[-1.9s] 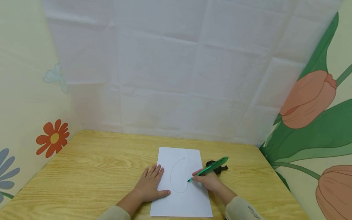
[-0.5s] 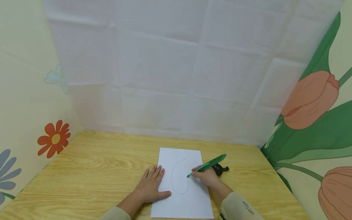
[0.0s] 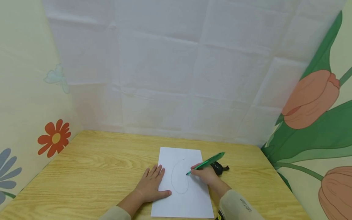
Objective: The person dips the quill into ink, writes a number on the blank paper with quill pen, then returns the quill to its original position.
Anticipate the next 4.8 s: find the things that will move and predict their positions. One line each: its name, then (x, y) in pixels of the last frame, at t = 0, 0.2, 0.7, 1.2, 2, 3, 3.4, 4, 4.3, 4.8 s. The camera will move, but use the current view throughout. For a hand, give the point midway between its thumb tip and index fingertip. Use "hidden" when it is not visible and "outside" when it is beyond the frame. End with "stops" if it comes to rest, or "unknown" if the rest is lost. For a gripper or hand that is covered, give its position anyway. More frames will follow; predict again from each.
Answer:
green feather quill pen: (206, 163) (206, 163) (204, 161) (202, 160) (200, 159) (196, 159) (195, 159) (194, 158) stops
right hand: (185, 171) (185, 171) (184, 170) (182, 169) (180, 167) (176, 167) (175, 166) (173, 166) stops

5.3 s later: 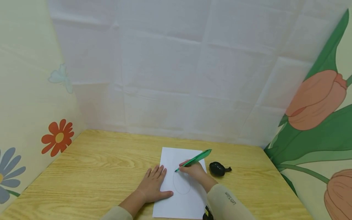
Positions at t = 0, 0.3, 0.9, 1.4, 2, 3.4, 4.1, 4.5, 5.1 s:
green feather quill pen: (194, 160) (198, 157) (212, 158) (220, 158) (230, 162) (223, 177) (230, 181) (235, 186) (236, 190)
right hand: (173, 168) (176, 163) (188, 160) (196, 160) (205, 160) (213, 163) (223, 164) (225, 166) (223, 171)

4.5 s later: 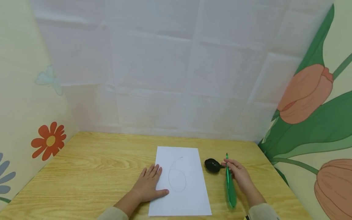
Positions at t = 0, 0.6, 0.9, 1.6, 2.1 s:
green feather quill pen: (230, 182) (231, 185) (233, 187) (233, 188) hidden
right hand: (220, 162) (219, 167) (218, 169) (219, 170) unknown

